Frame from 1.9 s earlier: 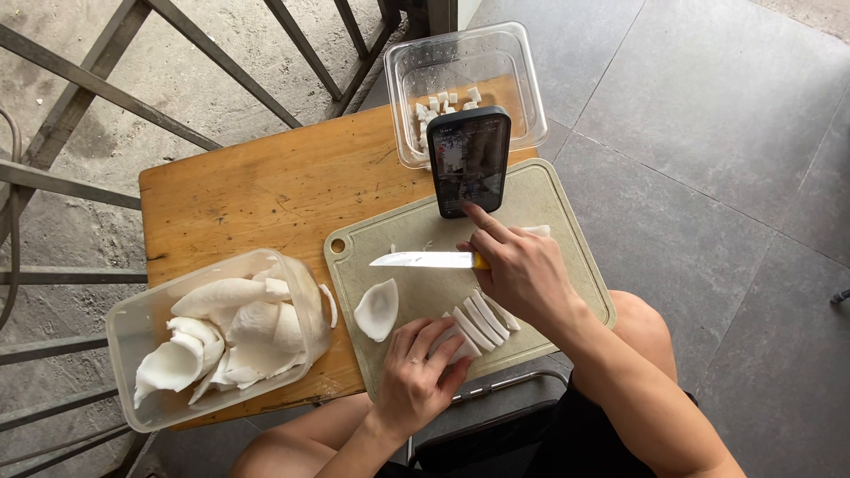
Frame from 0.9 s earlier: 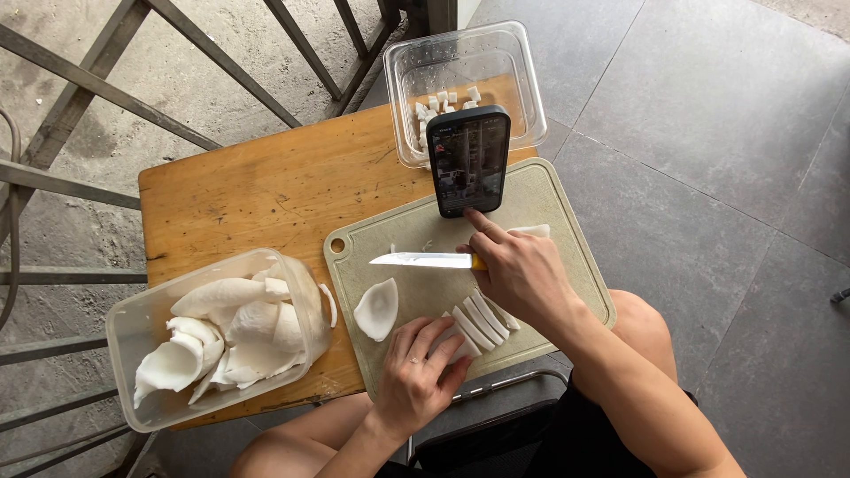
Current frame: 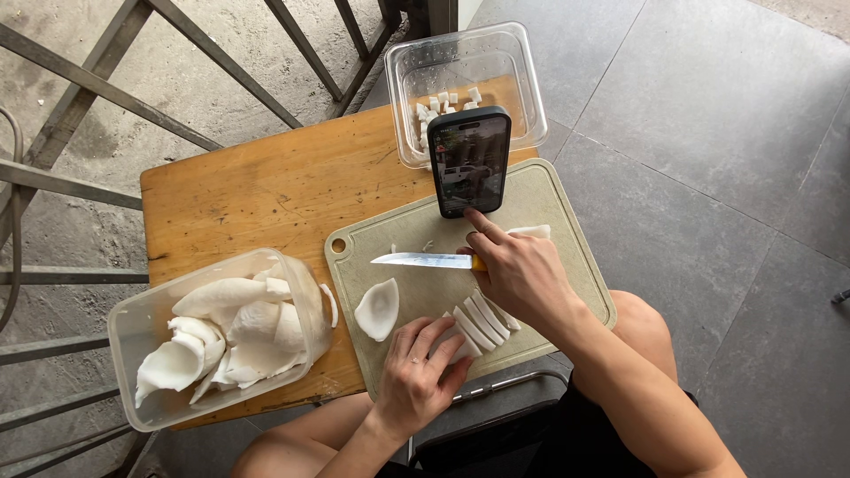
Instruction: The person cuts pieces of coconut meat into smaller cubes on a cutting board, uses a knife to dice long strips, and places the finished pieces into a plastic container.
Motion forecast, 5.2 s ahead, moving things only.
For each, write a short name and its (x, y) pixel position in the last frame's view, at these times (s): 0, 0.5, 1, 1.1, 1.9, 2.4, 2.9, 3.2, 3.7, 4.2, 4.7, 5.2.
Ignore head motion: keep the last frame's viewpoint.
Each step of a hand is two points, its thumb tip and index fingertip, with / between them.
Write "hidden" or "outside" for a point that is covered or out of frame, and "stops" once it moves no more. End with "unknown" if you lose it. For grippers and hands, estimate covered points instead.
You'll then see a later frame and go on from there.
yellow-handled knife: (454, 262) (455, 263) (454, 263) (454, 262) (451, 323) (509, 375) (527, 386) (529, 416) (540, 424) (563, 408) (498, 407) (491, 421)
left hand: (470, 354)/(462, 336) (471, 354)/(461, 337) (470, 353)/(460, 337) (471, 353)/(461, 336) (467, 354)/(458, 340) (453, 356)/(455, 339) (453, 356)/(452, 342) (456, 357)/(454, 340) stops
right hand: (464, 254)/(479, 250) (464, 253)/(476, 246) (464, 254)/(474, 245) (466, 255)/(476, 248) (471, 317)/(457, 287) (508, 399)/(516, 356) (519, 408)/(520, 398) (544, 438)/(521, 413) (546, 477)/(521, 406) (587, 426)/(552, 389) (491, 424)/(493, 389) (475, 420)/(474, 393)

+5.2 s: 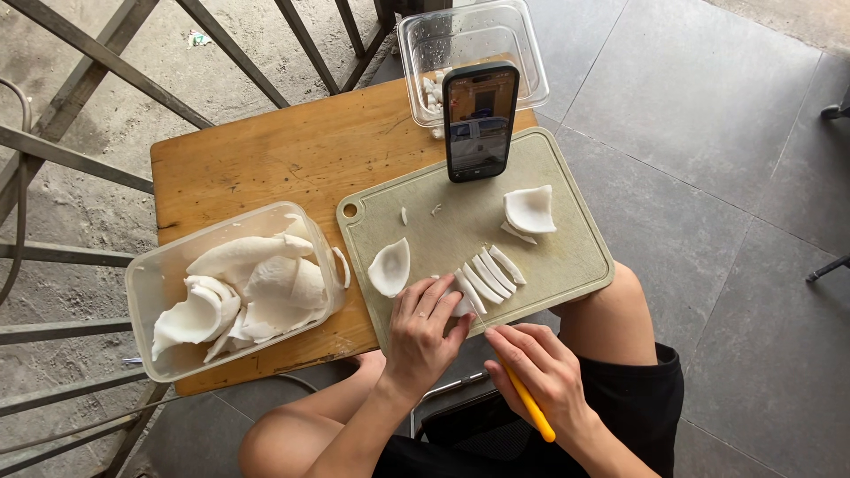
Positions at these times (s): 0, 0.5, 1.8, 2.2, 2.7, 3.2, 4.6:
yellow-handled knife: (505, 358) (496, 349) (527, 373) (502, 366) (498, 361) (491, 357) (507, 366)
left hand: (471, 308)/(458, 297) (465, 308)/(459, 294) (459, 312)/(455, 301) stops
right hand: (489, 359)/(488, 334) (485, 338)/(480, 322) (522, 371)/(511, 351) (490, 358)/(485, 338) (486, 353)/(481, 334) (481, 345)/(476, 329) (498, 363)/(491, 342)

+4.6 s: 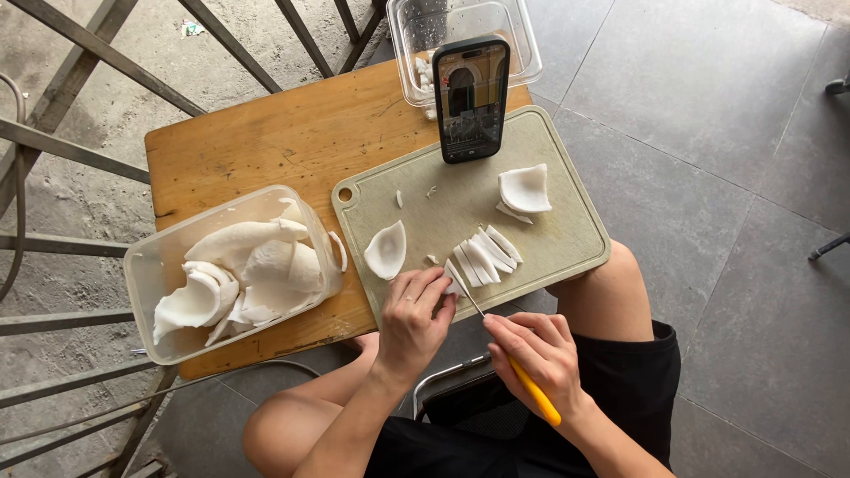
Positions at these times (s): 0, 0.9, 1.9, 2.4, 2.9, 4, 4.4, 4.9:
yellow-handled knife: (502, 344) (508, 363) (496, 345) (498, 343) (511, 364) (494, 354) (520, 356) (523, 355)
flat coconut slab: (448, 283) (444, 284) (438, 286) (439, 286) (440, 287) (432, 291) (438, 292) hidden
left hand: (450, 293)/(449, 279) (449, 289)/(449, 279) (444, 292)/(440, 276) (443, 292)/(439, 277) (444, 293)/(439, 275) (435, 290)/(433, 281) (445, 295)/(439, 285) (438, 306)/(440, 291)
right hand: (493, 342)/(487, 321) (500, 362)/(493, 340) (487, 344)/(480, 322) (484, 339)/(477, 318) (503, 365)/(496, 346) (485, 355)/(478, 334) (515, 363)/(509, 341) (519, 360)/(514, 339)

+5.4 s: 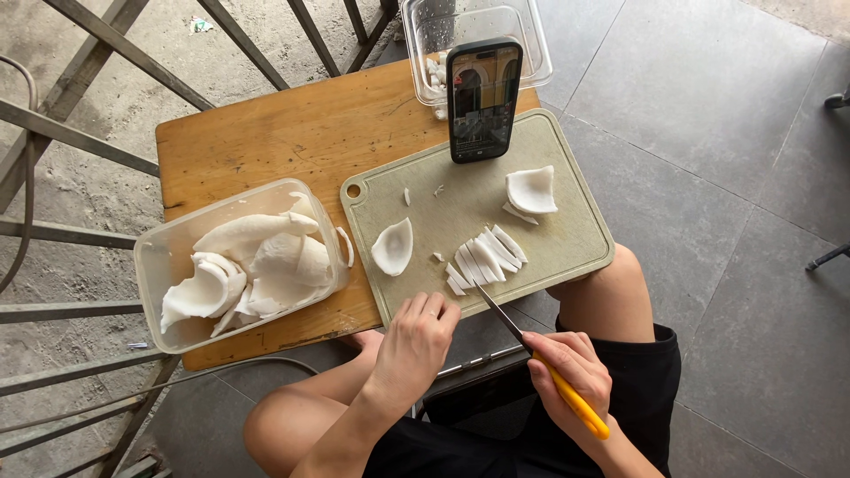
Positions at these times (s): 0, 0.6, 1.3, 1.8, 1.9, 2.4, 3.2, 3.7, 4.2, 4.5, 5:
yellow-handled knife: (534, 352) (560, 330) (568, 341) (512, 360) (509, 360) (502, 352) (540, 335) (537, 337) (520, 353) (511, 348) (512, 361)
left hand: (438, 320)/(445, 323) (437, 39)/(444, 35) (465, 289)/(444, 272) (439, 299)/(441, 297) (439, 297)/(439, 295) (444, 297)/(442, 296) (399, 286)/(396, 272) (466, 288)/(451, 292) (455, 296)/(454, 295) (456, 296)/(453, 292) (448, 299)/(447, 298)
right hand: (531, 360)/(528, 338) (565, 338)/(559, 316) (573, 349)/(565, 326) (506, 366)/(499, 347) (504, 365)/(496, 347) (495, 352)/(484, 338) (538, 342)/(534, 322) (535, 342)/(530, 323) (513, 357)/(507, 339) (507, 351)/(499, 335) (505, 362)/(497, 349)

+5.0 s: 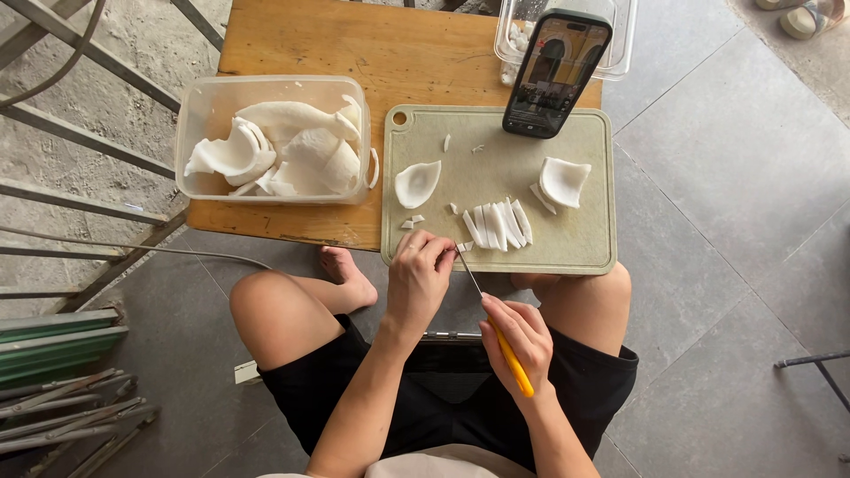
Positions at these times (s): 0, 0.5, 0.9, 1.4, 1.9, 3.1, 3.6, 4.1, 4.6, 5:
yellow-handled knife: (491, 319) (495, 318) (485, 315) (539, 313) (515, 318) (473, 315) (458, 296) (443, 288) (441, 284) (464, 253)
cup-shaped coconut chunk: (417, 183) (417, 183) (417, 183) (417, 183) (417, 183) (402, 178) stops
bunch of small coconut cubes: (412, 222) (412, 222) (412, 222) (412, 222) hidden (423, 232) (423, 229) (426, 230) (424, 231) (440, 195)
left hand: (451, 250)/(451, 249) (445, 254)/(449, 245) (445, 254)/(444, 250) (477, 258)/(470, 241) (432, 238)/(430, 227) (419, 245)/(430, 215) (417, 248)/(422, 218) (433, 242)/(432, 221) (434, 235)/(433, 231) (449, 201)/(451, 196)
right hand: (484, 318)/(482, 303) (487, 321)/(488, 303) (479, 313)/(476, 296) (542, 319)/(540, 299) (512, 321)/(508, 306) (476, 336)/(473, 296) (459, 312)/(464, 277) (445, 306)/(447, 268) (443, 302)/(444, 265) (464, 274)/(465, 234)

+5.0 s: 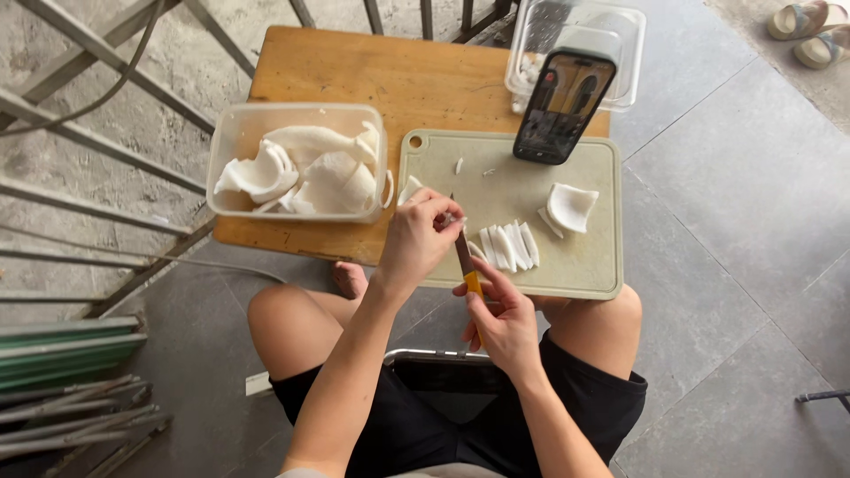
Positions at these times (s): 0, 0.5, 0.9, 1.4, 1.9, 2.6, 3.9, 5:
yellow-handled knife: (471, 275) (630, 127) (692, 163) (635, 218) (632, 215) stops
left hand: (458, 225)/(460, 220) (576, 32)/(587, 21) (554, 77)/(567, 67) (494, 251)/(481, 234) (497, 245)/(484, 237) (494, 241)/(490, 230) (505, 234)/(498, 225) (502, 240)/(501, 235)
right hand: (471, 295)/(473, 256) (622, 145)/(634, 108) (681, 184)/(703, 145) (627, 232)/(652, 206) (623, 228)/(647, 201) stops

